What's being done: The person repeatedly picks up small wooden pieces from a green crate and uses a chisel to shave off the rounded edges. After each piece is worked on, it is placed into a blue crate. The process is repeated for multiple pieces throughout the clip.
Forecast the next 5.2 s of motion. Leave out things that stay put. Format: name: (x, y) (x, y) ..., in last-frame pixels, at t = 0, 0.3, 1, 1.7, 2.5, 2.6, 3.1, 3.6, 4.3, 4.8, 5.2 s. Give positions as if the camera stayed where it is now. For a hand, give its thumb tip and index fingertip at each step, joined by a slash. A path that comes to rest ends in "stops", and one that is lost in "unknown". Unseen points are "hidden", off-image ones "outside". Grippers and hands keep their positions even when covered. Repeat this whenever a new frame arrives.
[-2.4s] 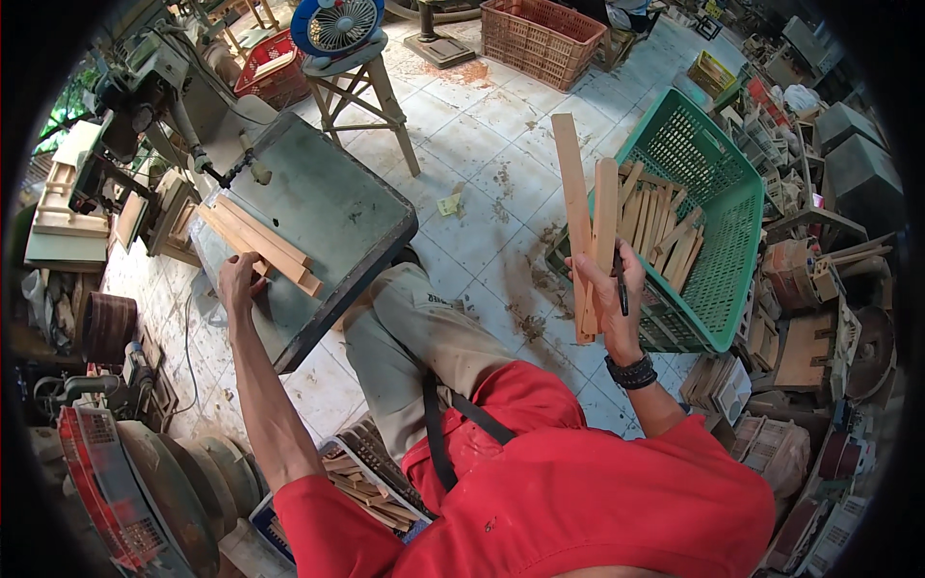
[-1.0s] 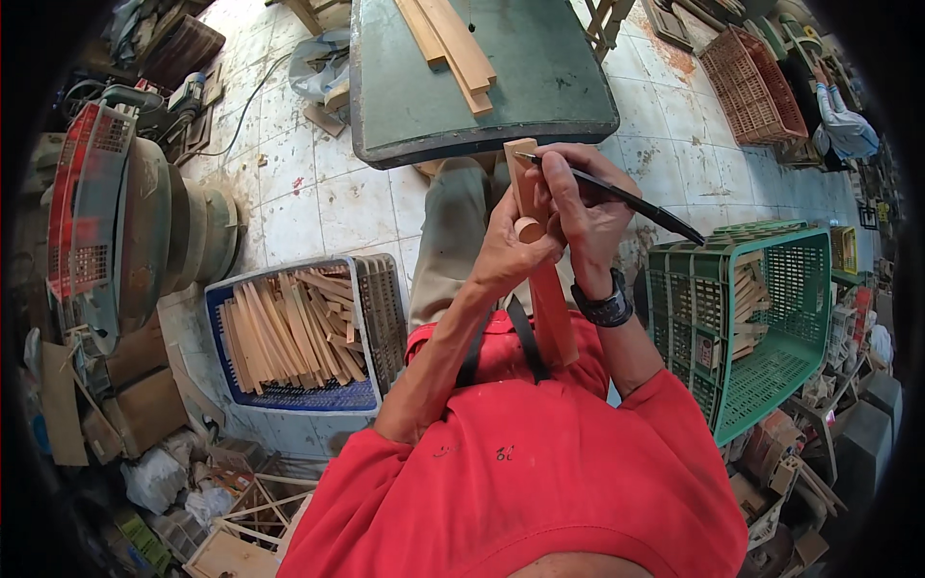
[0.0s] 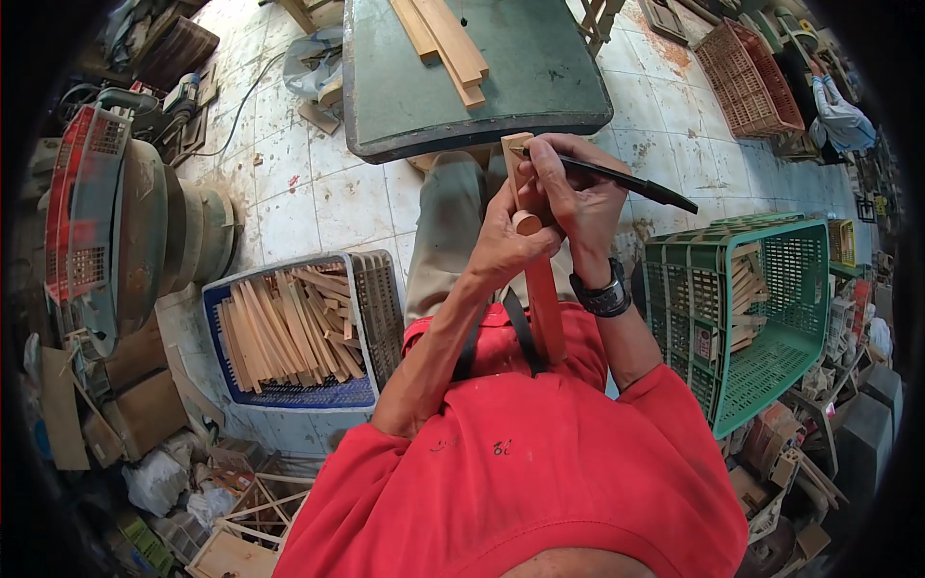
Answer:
black pen: (610, 176) (611, 177) (615, 180) (628, 282) hidden hidden hidden hidden (504, 325) (528, 287) (542, 297)
short round-ended wooden template: (542, 289) (543, 287) (545, 290) (538, 284) (771, 317) (781, 345) (704, 245) (445, 213) (484, 211) (491, 230) (476, 237)
long wooden slat: (530, 246) (530, 244) (532, 244) (528, 238) (763, 321) (772, 348) hidden hidden hidden hidden hidden
long wooden slat: (447, 30) (447, 30) (447, 30) (447, 30) (447, 30) (447, 20) (429, 53) (415, 201) (472, 211) (476, 238) (460, 247)
left hand: (557, 233)/(549, 174) (558, 232)/(548, 176) (559, 237)/(554, 182) (560, 230)/(551, 180) (444, 14)/(399, 13) (469, 16)/(422, 14) (440, 50)/(420, 38) (362, 142)/(332, 100) (455, 159)/(443, 113) (483, 189)/(461, 125) (441, 218)/(423, 149)
right hand: (536, 143)/(531, 142) (536, 144)/(532, 142) (542, 144)/(537, 142) (610, 232)/(595, 221) (780, 315)/(776, 307) (783, 341)/(785, 339) (707, 253)/(714, 223) (474, 294)/(485, 248) (494, 242)/(484, 229) (474, 242)/(477, 220) (479, 280)/(466, 235)

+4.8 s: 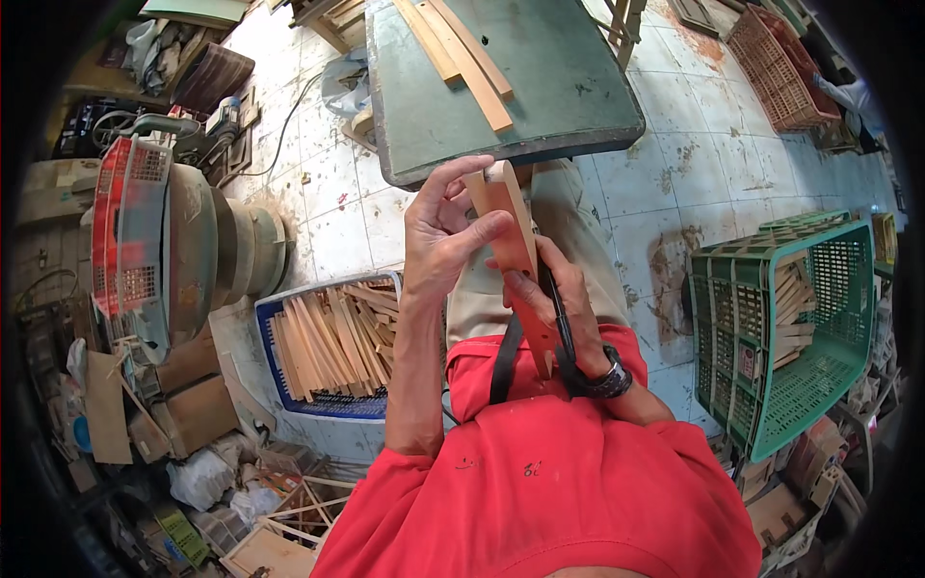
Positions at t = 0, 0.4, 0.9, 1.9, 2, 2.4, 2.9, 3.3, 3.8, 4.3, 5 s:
black pen: (561, 315) (572, 327) (557, 333) (561, 327) (560, 328) (560, 327) (566, 333) (565, 339) (621, 188) (587, 152) (575, 96)
short round-ended wooden template: (522, 260) (506, 269) (485, 282) (489, 278) (486, 279) (488, 279) (495, 273) (500, 274) (505, 287) (510, 286) (528, 279)
long wooden slat: (509, 267) (491, 278) (477, 283) (483, 282) (481, 283) (483, 283) (490, 271) (495, 269) (499, 281) (503, 282) (516, 277)
left hand: (510, 221)/(484, 157) (471, 252)/(448, 184) (423, 249)/(412, 179) (428, 234)/(423, 180) (426, 234)/(421, 181) (424, 234)/(424, 183) (469, 247)/(450, 191) (492, 233)/(483, 213) (504, 233)/(494, 217) (514, 237)/(503, 198) (537, 215)/(517, 208)
right hand: (507, 272)/(511, 248) (510, 311)/(499, 264) (502, 322)/(488, 291) (503, 316)/(491, 288) (502, 316)/(490, 289) (502, 317)/(491, 288) (505, 316)/(498, 284) (510, 314)/(503, 281) (534, 172)/(520, 158) (492, 171)/(486, 167) (480, 157)/(497, 145)

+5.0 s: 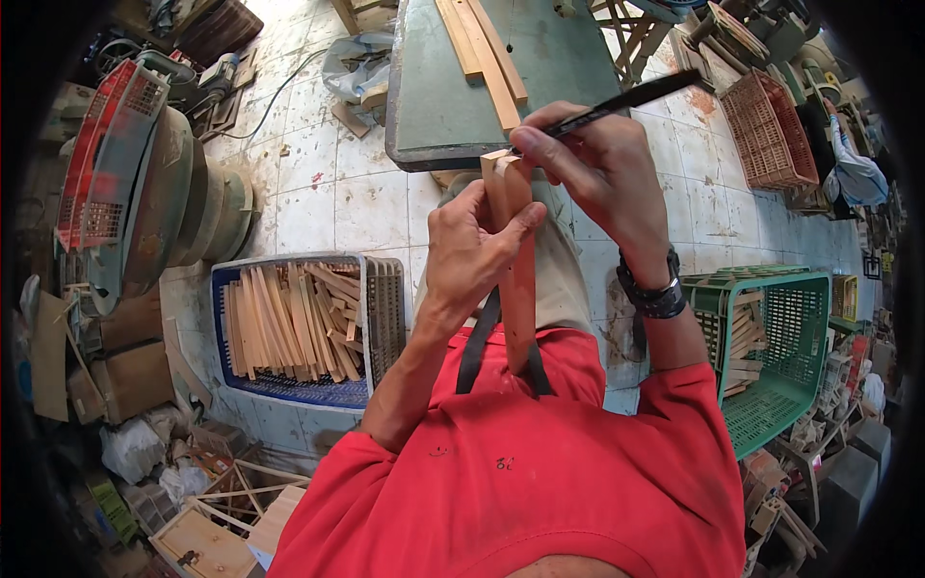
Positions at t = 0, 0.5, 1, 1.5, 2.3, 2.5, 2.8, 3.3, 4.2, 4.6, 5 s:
black pen: (607, 108) (555, 105) (597, 102) (583, 242) (626, 291) (566, 299) (550, 310) (550, 316) (554, 298) stops
short round-ended wooden template: (517, 267) (514, 268) (508, 261) (569, 179) (624, 223) (526, 211) (509, 250) (509, 254) (504, 260) stops
long wooden slat: (506, 264) (504, 266) (497, 258) (535, 225) (484, 177) (508, 238) (496, 259) (496, 263) (488, 264) stops
left hand: (539, 208)/(516, 201) (541, 211)/(510, 206) (522, 199)/(501, 196) (527, 210)/(479, 132) (469, 121)/(435, 58) (501, 167)/(491, 115) (495, 187)/(483, 139) (493, 195)/(483, 140) (475, 214)/(472, 155) (471, 215)/(466, 160) (484, 219)/(473, 152)
right hand: (516, 138)/(526, 135) (487, 159)/(512, 151) (553, 102)/(547, 112) (560, 185)/(560, 169) (607, 241)/(604, 222) (523, 251)/(527, 218) (502, 277)/(501, 259) (499, 282)/(498, 261) (521, 288)/(487, 266) (514, 292)/(488, 266) (508, 291)/(488, 261)

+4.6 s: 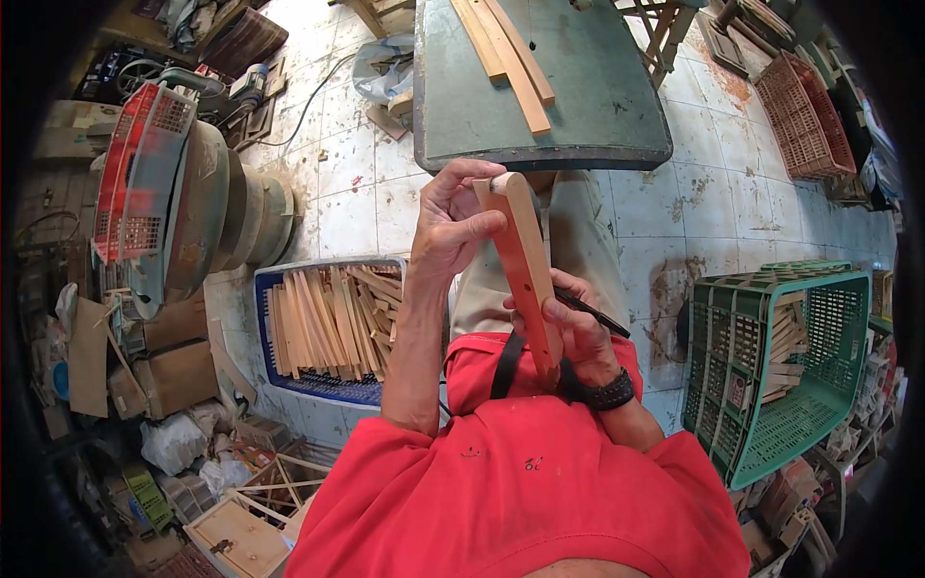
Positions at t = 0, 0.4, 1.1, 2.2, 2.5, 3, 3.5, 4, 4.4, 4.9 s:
black pen: (585, 309) (586, 315) (631, 276) (656, 180) (660, 131) (564, 90) (539, 54) (560, 332) (573, 326) (820, 380)
short round-ended wooden template: (532, 275) (530, 268) (522, 280) (536, 290) (544, 284) (547, 285) (547, 285) (535, 264) (559, 274) (818, 362)
long wooden slat: (517, 279) (516, 273) (514, 274) (529, 284) (532, 280) (535, 283) (535, 283) (526, 261) (528, 244) (811, 380)
left hand: (499, 227)/(492, 170) (509, 234)/(499, 160) (516, 228)/(506, 202) (538, 234)/(530, 201) (548, 218)/(533, 199) (551, 217)/(539, 203) (551, 217)/(534, 208) (534, 205)/(529, 189) (531, 200)/(535, 180) (486, 35)/(461, 35)
right hand: (547, 303)/(522, 275) (540, 302)/(521, 270) (599, 240)/(612, 190) (563, 175)/(555, 175) (552, 140)/(554, 137) (492, 173)/(553, 167) (496, 145)/(549, 145) (506, 292)/(535, 252) (532, 304)/(551, 282) (827, 362)/(828, 350)

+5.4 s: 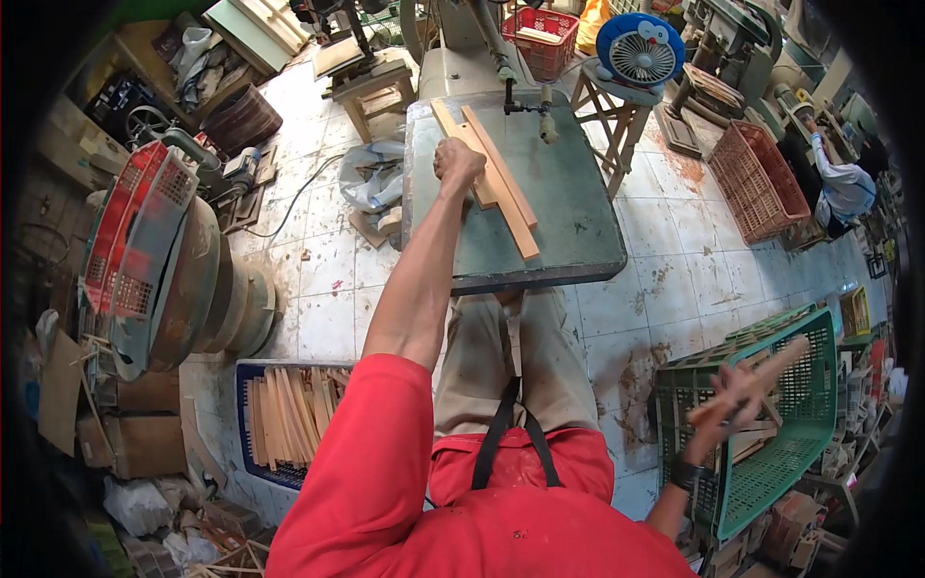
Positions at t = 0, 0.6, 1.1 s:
black pen: (734, 417) (593, 405) (543, 439)
short round-ended wooden template: (749, 381) (587, 346) (509, 384)
pale wooden slat with a hole: (462, 152) (447, 230) (465, 329)
left hand: (477, 168)/(456, 161) (436, 233)/(454, 233) (441, 291)/(407, 232)
right hand: (746, 383)/(742, 366) (567, 363)/(572, 338) (499, 419)/(509, 383)

